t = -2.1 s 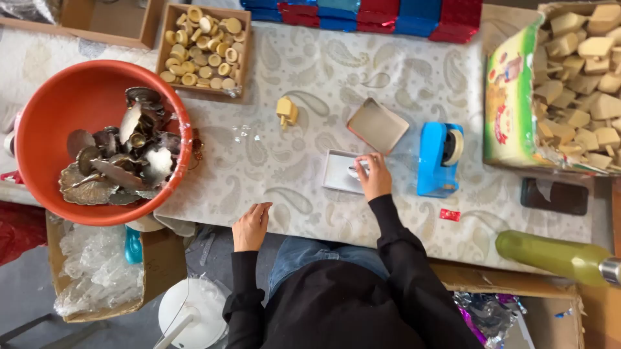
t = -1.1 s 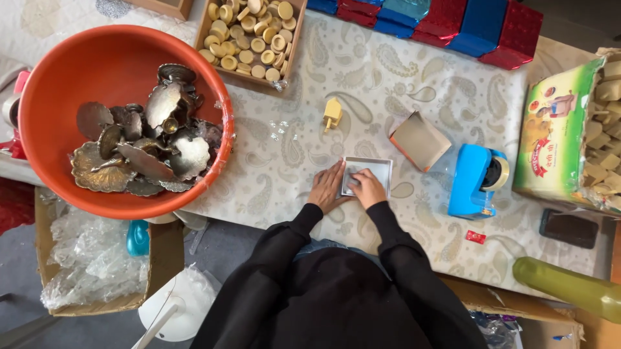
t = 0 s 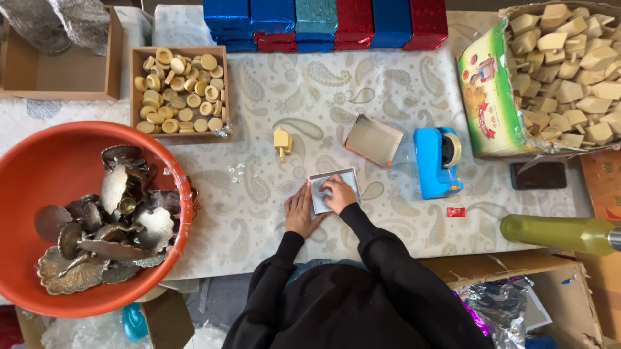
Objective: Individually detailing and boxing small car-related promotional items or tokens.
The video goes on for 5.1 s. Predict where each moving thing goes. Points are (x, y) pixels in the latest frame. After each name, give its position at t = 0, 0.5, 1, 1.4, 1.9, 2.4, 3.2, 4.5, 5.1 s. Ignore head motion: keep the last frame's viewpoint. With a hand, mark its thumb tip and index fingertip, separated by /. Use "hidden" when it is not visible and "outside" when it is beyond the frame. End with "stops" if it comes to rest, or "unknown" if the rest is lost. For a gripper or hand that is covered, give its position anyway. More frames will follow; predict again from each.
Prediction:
right hand: (326, 196)/(322, 190) (322, 196)/(316, 187) (330, 201)/(322, 198) (339, 192)/(334, 179) (327, 195)/(318, 185) (333, 203)/(330, 204) (335, 200)/(329, 193) (340, 192)/(335, 186) (336, 192)/(330, 189)

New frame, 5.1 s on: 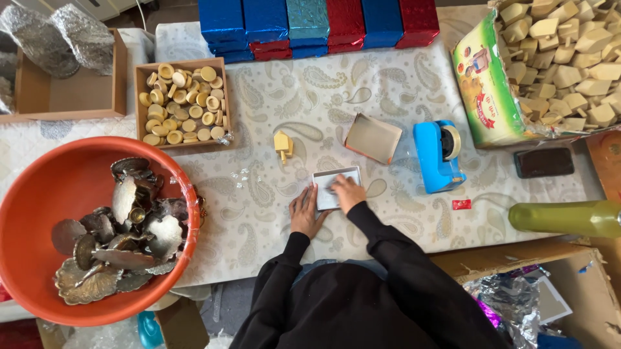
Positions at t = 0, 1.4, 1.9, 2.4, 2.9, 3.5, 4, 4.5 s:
left hand: (330, 213)/(314, 185) (331, 210)/(315, 185) (329, 211)/(314, 185) (330, 208)/(316, 181) (187, 261)/(232, 196) (188, 316)/(181, 223) (268, 287)/(229, 197) (307, 220)/(282, 180)

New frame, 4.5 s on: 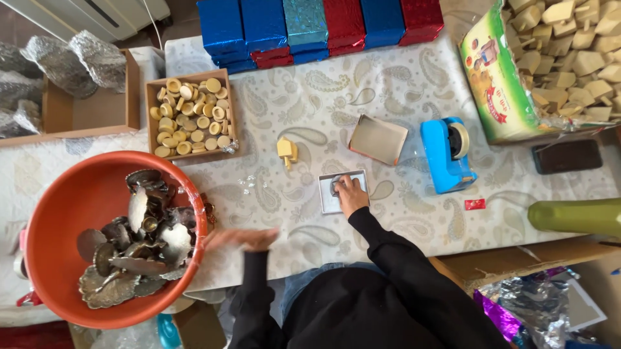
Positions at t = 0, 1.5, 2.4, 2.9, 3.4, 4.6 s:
crumpled white wiping cloth: (338, 185) (340, 195) (323, 193) (342, 190) (378, 219) hidden
left hand: (300, 224)/(274, 185) (331, 215)/(313, 186) (330, 215)/(314, 187) (330, 214)/(313, 187) (332, 215)/(316, 188) (334, 212)/(316, 186)
right hand: (341, 195)/(337, 192) (345, 200)/(340, 200) (329, 194)/(320, 188) (345, 203)/(345, 202) (375, 207)/(375, 209) (407, 281)/(414, 281)

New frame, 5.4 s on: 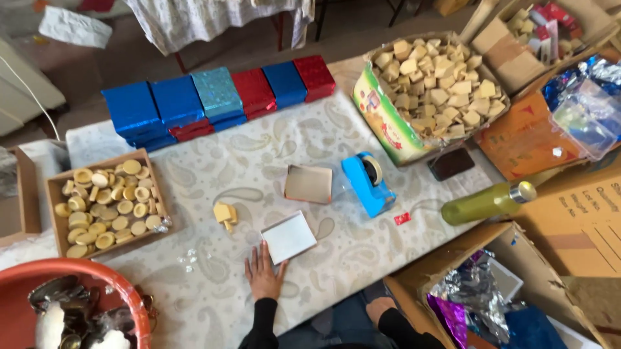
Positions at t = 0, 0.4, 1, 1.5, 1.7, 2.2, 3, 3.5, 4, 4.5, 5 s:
right hand: (379, 322)/(378, 315) (377, 317)/(377, 313) (365, 311)/(369, 308) (382, 319)/(386, 316) (379, 322)/(383, 320) (379, 316)/(384, 314) (301, 241)/(295, 231) (288, 238)/(283, 229) (294, 242)/(290, 236) (290, 236)/(283, 229) (300, 247)/(299, 249)

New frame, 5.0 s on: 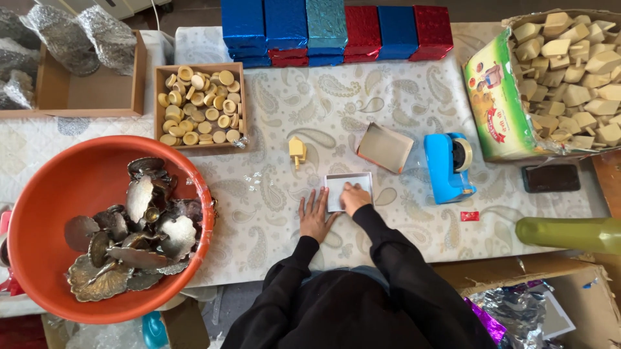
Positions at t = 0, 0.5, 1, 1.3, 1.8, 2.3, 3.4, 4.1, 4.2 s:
crumpled white wiping cloth: (346, 195) (349, 185) (356, 190) (333, 200) (341, 183) (355, 188) (358, 191) (357, 182) (353, 182)
right hand: (346, 204)/(344, 206) (345, 192)/(346, 180) (355, 199)/(354, 200) (338, 200)/(331, 198) (344, 192)/(339, 179) (355, 198)/(352, 202) (358, 201)/(357, 201) (357, 198)/(352, 180) (352, 200)/(348, 180)

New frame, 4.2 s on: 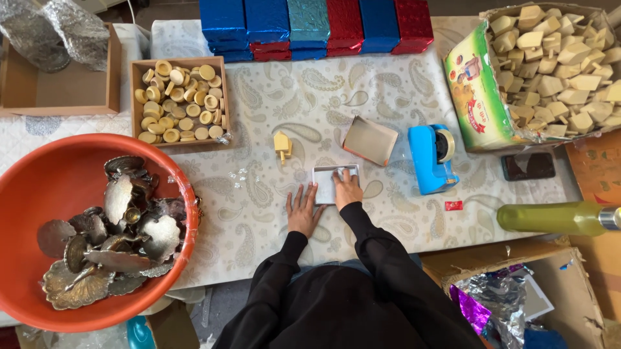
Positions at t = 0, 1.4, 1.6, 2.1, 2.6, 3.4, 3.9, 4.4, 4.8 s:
small white box tray: (336, 184) (336, 185) (336, 185) (336, 186) (335, 186) (335, 186) (334, 182) (334, 167) (334, 167)
crumpled white wiping cloth: (340, 174) (342, 177) (347, 177) (329, 187) (340, 178) (359, 183) (387, 212) stops
left hand: (325, 206)/(315, 184) (325, 207)/(315, 184) (325, 207)/(314, 185) (325, 207)/(315, 185) (324, 208)/(314, 186) (323, 207)/(313, 185) (323, 204)/(312, 183) (298, 179)/(287, 171) (280, 161)/(286, 164)
right hand: (339, 192)/(334, 173) (341, 188)/(338, 173) (343, 188)/(345, 176) (328, 194)/(327, 182) (341, 187)/(337, 176) (367, 188)/(357, 188) (385, 206)/(381, 204) stops

